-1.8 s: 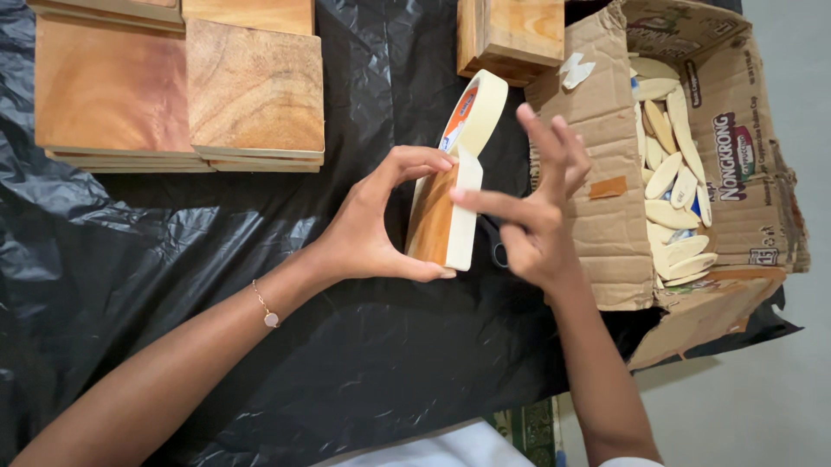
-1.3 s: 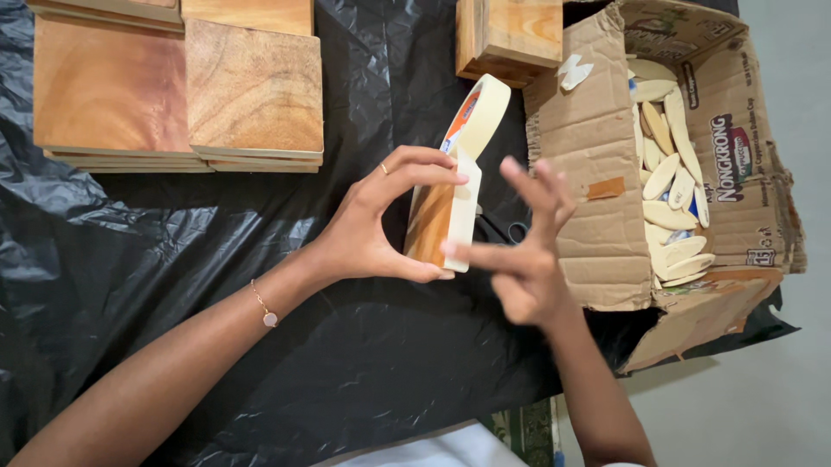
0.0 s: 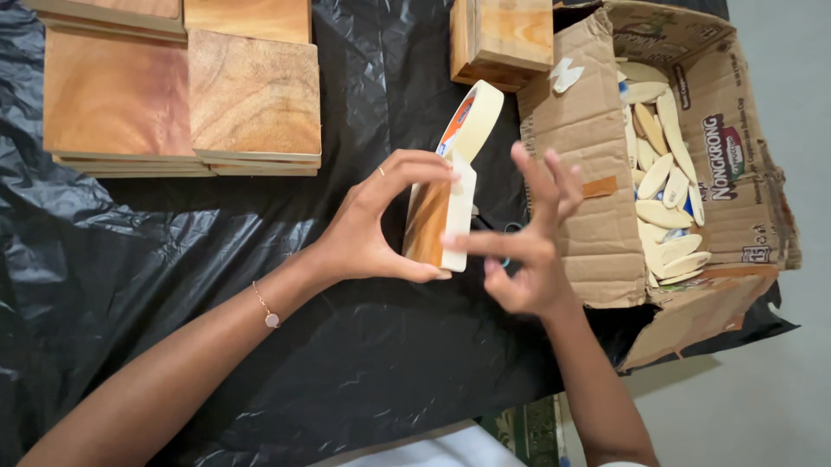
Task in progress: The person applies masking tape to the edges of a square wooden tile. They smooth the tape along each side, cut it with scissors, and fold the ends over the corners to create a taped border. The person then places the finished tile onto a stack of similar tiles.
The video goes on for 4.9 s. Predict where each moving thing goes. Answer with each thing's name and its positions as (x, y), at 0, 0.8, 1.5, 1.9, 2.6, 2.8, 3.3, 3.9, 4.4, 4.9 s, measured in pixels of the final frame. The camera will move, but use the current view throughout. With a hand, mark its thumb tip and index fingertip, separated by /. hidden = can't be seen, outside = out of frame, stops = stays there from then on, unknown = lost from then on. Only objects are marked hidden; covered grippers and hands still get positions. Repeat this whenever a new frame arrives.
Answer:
square wooden tile with taped edges: (439, 217) (447, 217) (453, 228) (458, 248) (435, 257) (429, 263) (439, 278) (445, 217) (440, 228) (431, 233)
roll of cream masking tape: (470, 125) (467, 122) (472, 122) (446, 143) (471, 146) (483, 160) (541, 237) (554, 257) (528, 266) (520, 221)
left hand: (449, 273)/(453, 180) (449, 284)/(442, 144) (424, 195)/(443, 132) (450, 186)/(449, 187) (453, 220)/(443, 224) (458, 228)/(445, 227) (463, 315)/(444, 235) (451, 277)/(459, 164) (454, 293)/(454, 176) (444, 289)/(446, 186)
right hand: (481, 254)/(450, 237) (490, 200)/(488, 171) (467, 236)/(453, 202) (471, 261)/(445, 224) (442, 275)/(444, 191) (432, 276)/(445, 198) (536, 194)/(511, 178) (558, 199)/(546, 183) (529, 211)/(521, 196) (513, 161)/(515, 146)

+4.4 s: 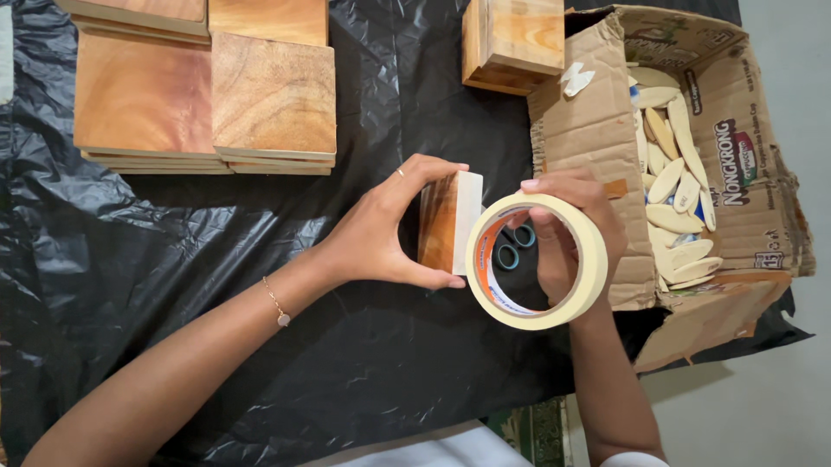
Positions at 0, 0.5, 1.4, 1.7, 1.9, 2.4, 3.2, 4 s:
roll of cream masking tape: (536, 261) (528, 216) (505, 125) (494, 112) (490, 105) (488, 105) stops
left hand: (462, 288)/(464, 173) (453, 284)/(456, 182) (448, 284)/(452, 178) (446, 284)/(451, 176) (446, 284)/(450, 174) (445, 284)/(450, 174) (445, 284)/(451, 175) (446, 282)/(461, 193)
right hand: (537, 206)/(530, 192) (522, 157)/(525, 143) (510, 65)/(510, 50) (503, 55)/(499, 41) (501, 49)/(494, 37) (498, 53)/(492, 38) (500, 59)/(489, 37) (494, 66)/(482, 44)

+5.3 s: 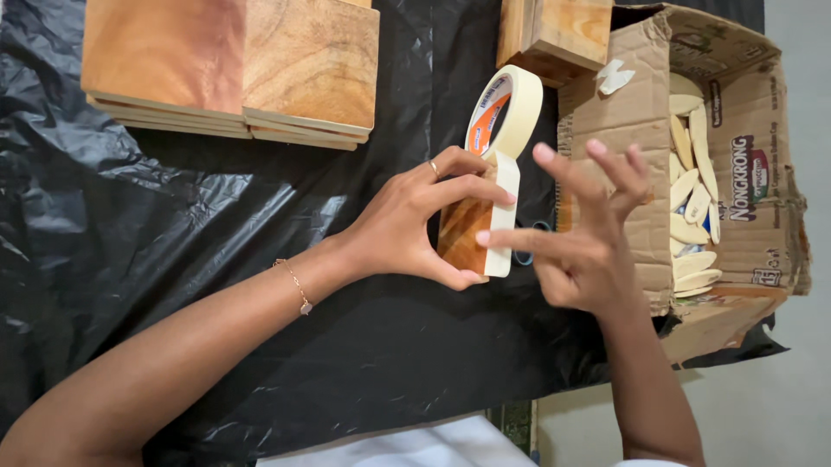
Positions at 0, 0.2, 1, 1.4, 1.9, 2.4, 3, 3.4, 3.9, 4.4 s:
square wooden tile with taped edges: (476, 218) (476, 217) (480, 220) (481, 217) (484, 221) (491, 219) (491, 220) (490, 227) (497, 250) (505, 240)
roll of cream masking tape: (504, 117) (504, 118) (508, 119) (509, 117) (496, 118) (508, 160) (506, 160) (521, 170) (537, 189) (611, 162)
left hand: (472, 276)/(506, 205) (474, 277)/(504, 208) (477, 278)/(506, 187) (474, 282)/(496, 152) (490, 281)/(499, 164) (508, 268)/(515, 157) (509, 272)/(513, 156) (508, 279)/(517, 171) (523, 315)/(527, 189) (479, 293)/(528, 191)
right hand: (536, 228)/(483, 233) (545, 208)/(486, 208) (540, 244)/(492, 205) (532, 250)/(487, 210) (542, 228)/(546, 163) (517, 265)/(492, 240) (515, 268)/(497, 248) (511, 255)/(507, 258) (545, 209)/(530, 178) (596, 204)/(613, 127)

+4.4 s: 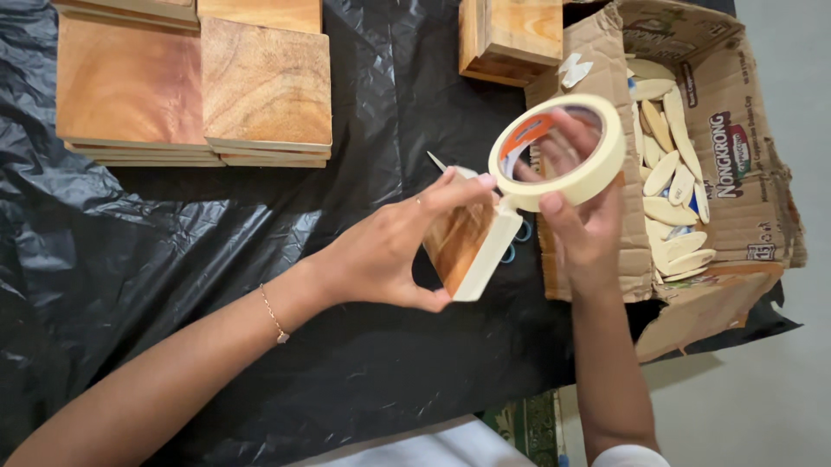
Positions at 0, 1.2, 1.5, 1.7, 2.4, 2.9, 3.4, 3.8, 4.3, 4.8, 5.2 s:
square wooden tile with taped edges: (469, 237) (438, 209) (437, 210) (436, 212) (437, 220) stops
roll of cream masking tape: (557, 152) (527, 202) (518, 194) (515, 163) (515, 85) (482, 75) (476, 77) (483, 72) (476, 76) (483, 73) (476, 78)
left hand: (453, 292)/(481, 188) (467, 267)/(441, 159) (458, 268)/(443, 160) (455, 269)/(442, 160) (448, 276)/(447, 168) stops
right hand: (545, 193)/(557, 117) (490, 262)/(544, 181) (515, 237)/(514, 171) (494, 213)/(496, 152) (488, 156)/(489, 103) (449, 136)/(448, 107) (445, 137)/(447, 105) (449, 134)/(451, 103) (444, 139)/(447, 105) (450, 136)/(452, 103) (443, 140)/(445, 106)

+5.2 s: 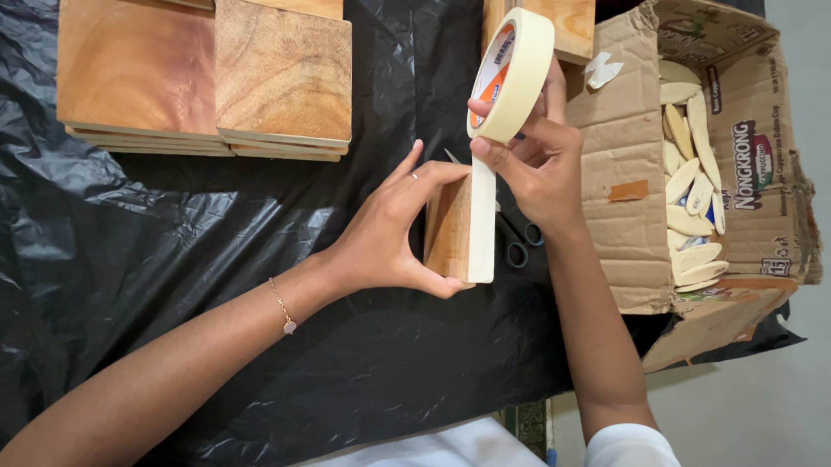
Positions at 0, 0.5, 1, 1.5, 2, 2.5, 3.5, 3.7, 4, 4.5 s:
square wooden tile with taped edges: (460, 227) (460, 227) (459, 224) (461, 223) (461, 227) (461, 227) (462, 230) (463, 229) (467, 230) (474, 255)
roll of cream masking tape: (510, 78) (468, 116) (463, 116) (465, 116) (465, 119) (466, 117) (469, 123) (469, 122) (472, 122) (490, 119)
left hand: (465, 284)/(471, 175) (466, 287)/(447, 175) (461, 284)/(484, 189) (460, 283)/(484, 188) (464, 283)/(486, 191) (465, 283)/(485, 191) (466, 285)/(485, 193) (464, 284)/(487, 192) (474, 301)/(492, 188) (477, 323)/(502, 186)
right hand: (471, 141)/(475, 106) (462, 151)/(450, 126) (540, 267)/(494, 237) (522, 263)/(477, 242) (528, 267)/(471, 259) (523, 296)/(469, 277) (520, 230)/(472, 194) (526, 291)/(472, 251) (573, 209)/(559, 179) (519, 156)/(479, 116)

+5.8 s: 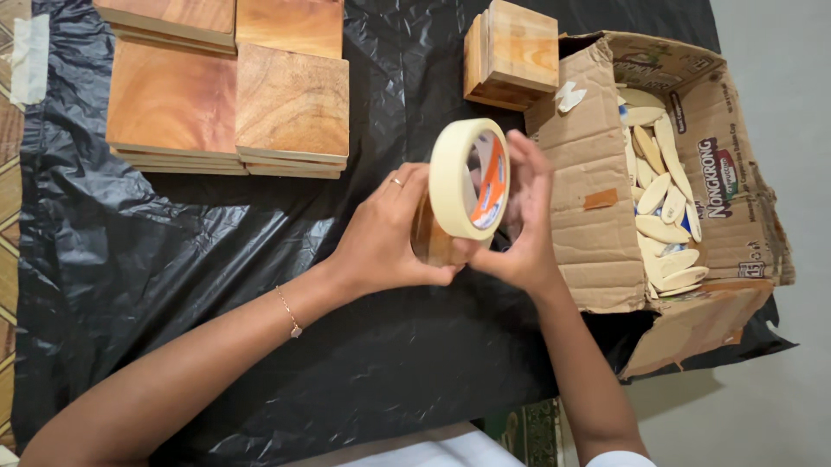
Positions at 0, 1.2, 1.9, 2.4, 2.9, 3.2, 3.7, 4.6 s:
roll of cream masking tape: (469, 179) (512, 204) (518, 126) (510, 107) (505, 112) (510, 110) (506, 111) (503, 112)
left hand: (455, 271)/(446, 170) (458, 286)/(461, 178) (455, 284)/(452, 185) (456, 289)/(461, 192) stops
right hand: (446, 249)/(516, 137) (520, 265)/(513, 211) (505, 192)/(516, 140) (468, 165)/(489, 139) (464, 168)/(482, 141) (470, 164)/(485, 142) (465, 166)/(481, 141) (468, 168)/(483, 136)

